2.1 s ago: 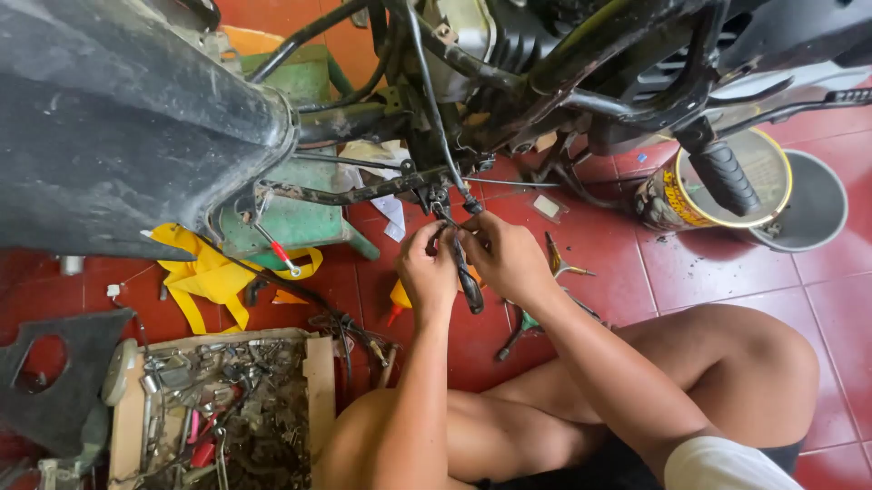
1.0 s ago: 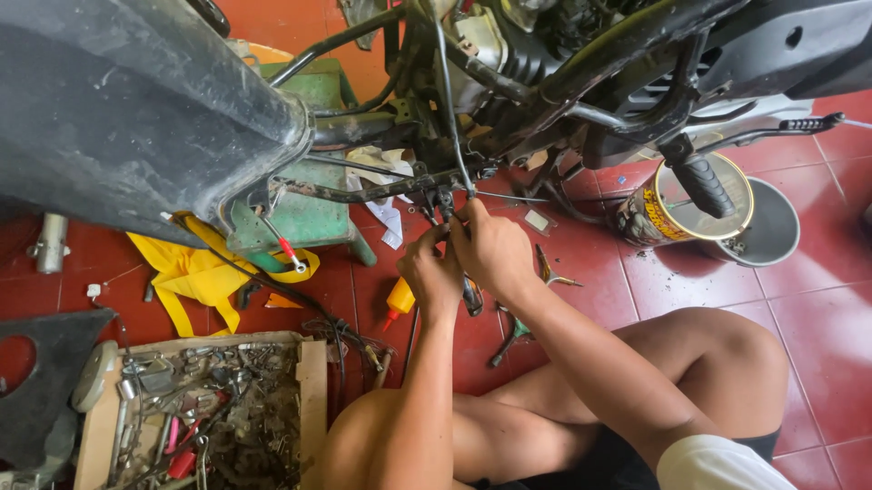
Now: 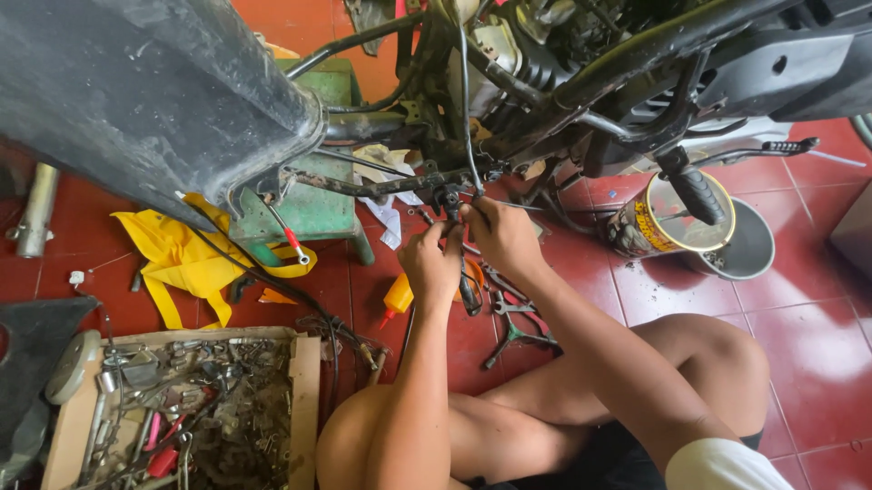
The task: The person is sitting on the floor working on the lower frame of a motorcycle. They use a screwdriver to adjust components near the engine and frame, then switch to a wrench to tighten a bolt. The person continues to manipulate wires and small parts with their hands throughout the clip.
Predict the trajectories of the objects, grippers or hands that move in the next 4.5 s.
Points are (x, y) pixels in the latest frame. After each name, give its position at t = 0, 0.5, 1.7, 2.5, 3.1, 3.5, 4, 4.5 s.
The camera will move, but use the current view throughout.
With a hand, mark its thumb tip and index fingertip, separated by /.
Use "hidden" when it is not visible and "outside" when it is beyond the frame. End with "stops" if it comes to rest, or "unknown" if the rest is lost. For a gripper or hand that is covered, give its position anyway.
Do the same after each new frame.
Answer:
black motorcycle side stand: (467, 289) (475, 267) (494, 228) (494, 228) (494, 228) (494, 228) (489, 233) (482, 236)
thin metal screwdriver shaft: (478, 214) hidden (490, 199) hidden hidden hidden hidden hidden
left hand: (461, 228)/(457, 228) (469, 228)/(465, 219) (451, 198)/(448, 197) (452, 200)/(444, 194) (455, 198)/(444, 190) (465, 225)/(441, 226) (513, 228)/(477, 233) (501, 250)/(500, 237)
right hand: (466, 210)/(472, 225) (472, 203)/(480, 216) (498, 208)/(493, 219) (492, 191)/(493, 190) (487, 189)/(490, 187) (486, 193)/(489, 189) (485, 195)/(489, 190) (484, 199)/(490, 198)

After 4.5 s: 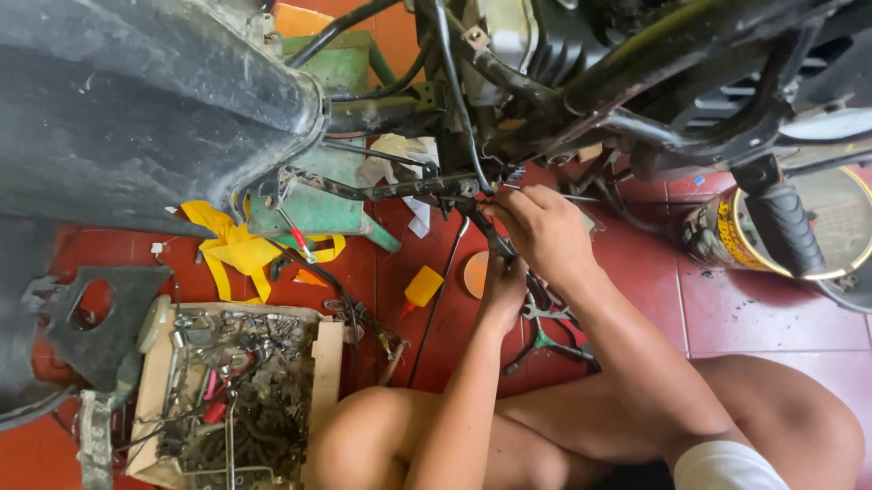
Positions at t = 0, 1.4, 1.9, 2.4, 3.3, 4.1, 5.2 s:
black motorcycle side stand: (496, 241) (461, 241) (458, 246) (452, 248) (457, 259) (451, 263) (451, 263)
thin metal screwdriver shaft: hidden (482, 222) (481, 222) (499, 241) (505, 241) (468, 223) (473, 214)
left hand: (521, 257)/(524, 240) (463, 250)/(465, 250) (460, 253)/(461, 251) (468, 251)/(462, 262) (463, 264)/(445, 227) (440, 231)/(445, 228) (436, 214)/(448, 218)
right hand: (489, 207)/(497, 205) (489, 230)/(502, 249) (485, 241)/(496, 243) (476, 232)/(483, 242) (483, 224)/(483, 228) (478, 213)/(468, 232) (468, 218)/(476, 201)

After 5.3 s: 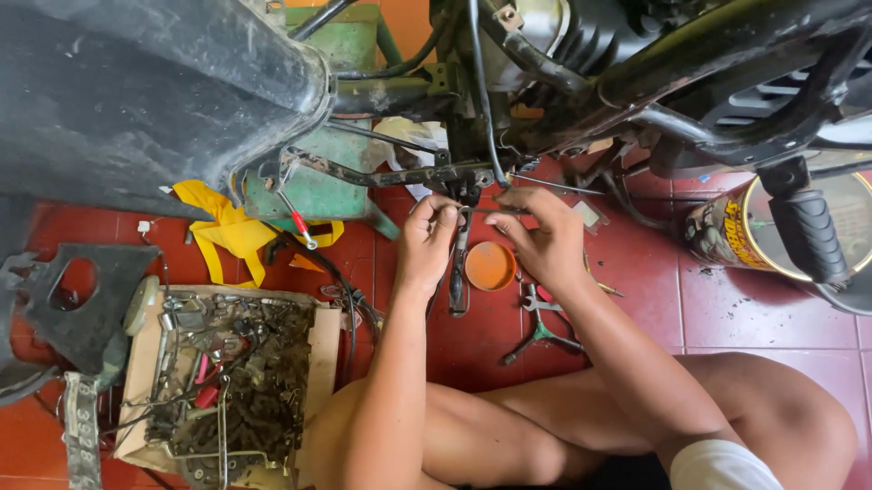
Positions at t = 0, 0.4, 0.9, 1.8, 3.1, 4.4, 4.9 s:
thin metal screwdriver shaft: (490, 210) (489, 202) (490, 206) (469, 219) (471, 221) (535, 229) (559, 267)
yellow squeeze bottle with red nozzle: (427, 276) (427, 276) (427, 276) (427, 276) hidden (407, 288) (412, 293)
left hand: (450, 207)/(460, 210) (448, 203)/(458, 206) (445, 202)/(450, 205) (375, 201)/(406, 201) (387, 199)/(430, 226) (462, 279)/(464, 262) (456, 287)/(448, 270)
right hand: (486, 214)/(496, 198) (483, 202)/(495, 196) (486, 209)/(488, 206) (483, 221)/(489, 245) (478, 223)/(470, 217) (527, 229)/(529, 224) (564, 276)/(559, 268)

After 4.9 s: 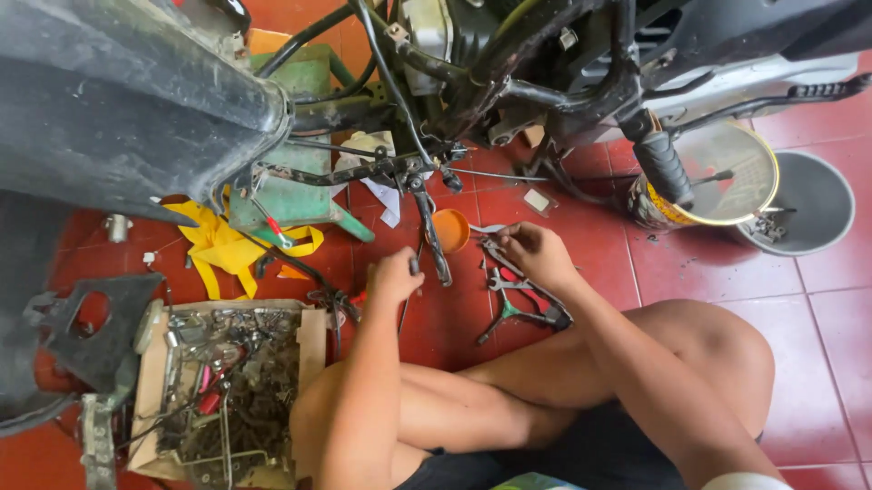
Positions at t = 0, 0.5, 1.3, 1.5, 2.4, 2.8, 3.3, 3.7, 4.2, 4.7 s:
thin metal screwdriver shaft: (499, 238) (489, 233) (472, 232) (472, 233) (438, 208) (424, 198) (418, 197) (422, 199) (417, 190) (416, 185)
left hand: (423, 276)/(415, 262) (417, 248)/(418, 236) (427, 216)/(408, 226) (430, 215)/(412, 225) (436, 201)/(418, 213) (434, 200)/(415, 217) (397, 195)/(407, 189) (404, 194)/(407, 191) (401, 190)/(400, 191) (398, 191)/(397, 192)
right hand: (502, 245)/(499, 240) (494, 223)/(492, 233) (471, 226)/(477, 236) (471, 225)/(476, 237) (447, 217)/(454, 209) (432, 206)/(435, 214) (425, 197)/(430, 202) (429, 199)/(436, 211) (426, 197)/(427, 190) (425, 186)/(424, 181)

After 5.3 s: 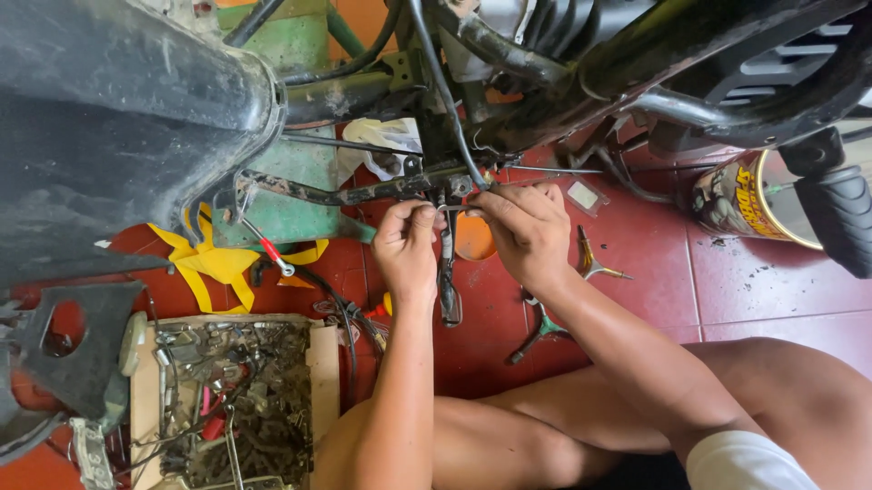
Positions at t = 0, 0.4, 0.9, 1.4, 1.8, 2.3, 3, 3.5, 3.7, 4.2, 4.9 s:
black motorcycle side stand: (447, 267) (447, 267) (447, 267) (476, 262) (508, 251) (501, 226) (502, 220) (504, 223) (511, 229) (512, 214) (510, 220)
thin metal screwdriver shaft: (458, 208) (459, 205) (467, 220) (475, 213) (476, 202) (479, 203) (483, 204) (484, 210) (483, 216) (483, 205) (476, 201)
left hand: (429, 206)/(432, 208) (429, 204)/(433, 205) (440, 203)/(439, 205) (442, 213)/(435, 190) (445, 207)/(437, 192) (550, 228)/(543, 228) (545, 220)/(542, 252) (541, 217)/(547, 244) (538, 226)/(539, 224) (510, 224)/(551, 214) (516, 225)/(546, 227)
right hand: (478, 205)/(476, 201) (476, 200)/(474, 198) (477, 231)/(478, 227) (490, 227)/(483, 230) (499, 214)/(500, 212) (497, 222)/(490, 212) (490, 211)/(496, 206) (478, 224)/(493, 218) (485, 229)/(496, 224) (487, 217)/(506, 217) (476, 215)/(516, 219)

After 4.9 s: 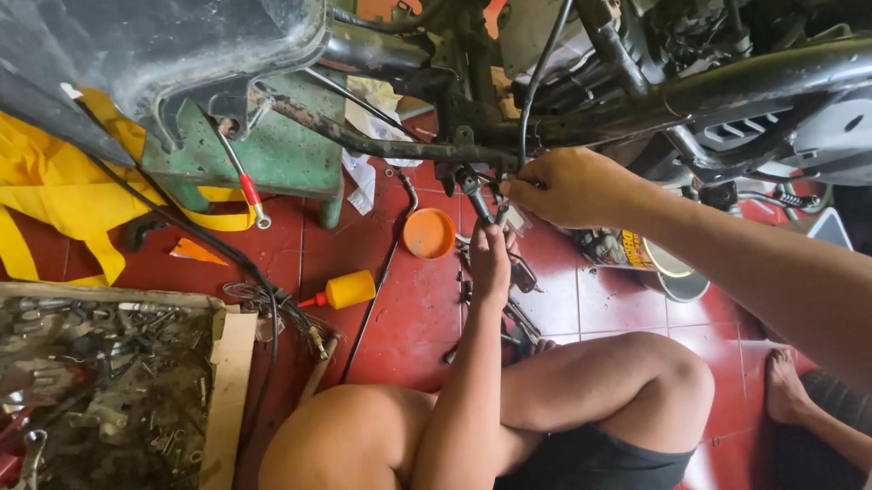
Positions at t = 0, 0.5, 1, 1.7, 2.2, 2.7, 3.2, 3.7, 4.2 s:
black motorcycle side stand: (484, 215) (472, 192) (470, 189) (467, 182) stops
thin metal screwdriver shaft: (496, 180) (494, 182) (497, 185) (511, 193) (520, 197) (501, 191) (503, 190) (498, 188) (498, 185)
left hand: (489, 220)/(506, 228) (515, 205)/(505, 195) (503, 193)/(516, 189) (496, 200)/(508, 185) (488, 194)/(499, 182) (489, 193)/(504, 179) (486, 191)/(499, 178) (489, 190)/(498, 172) (486, 186)/(498, 179)
right hand: (504, 190)/(521, 205) (499, 188)/(514, 203) (497, 191)/(505, 210) (495, 204)/(487, 194) (541, 213)/(539, 207) (513, 204)/(523, 219) (508, 200)/(511, 222) (509, 196)/(499, 221) (505, 190)/(513, 214)

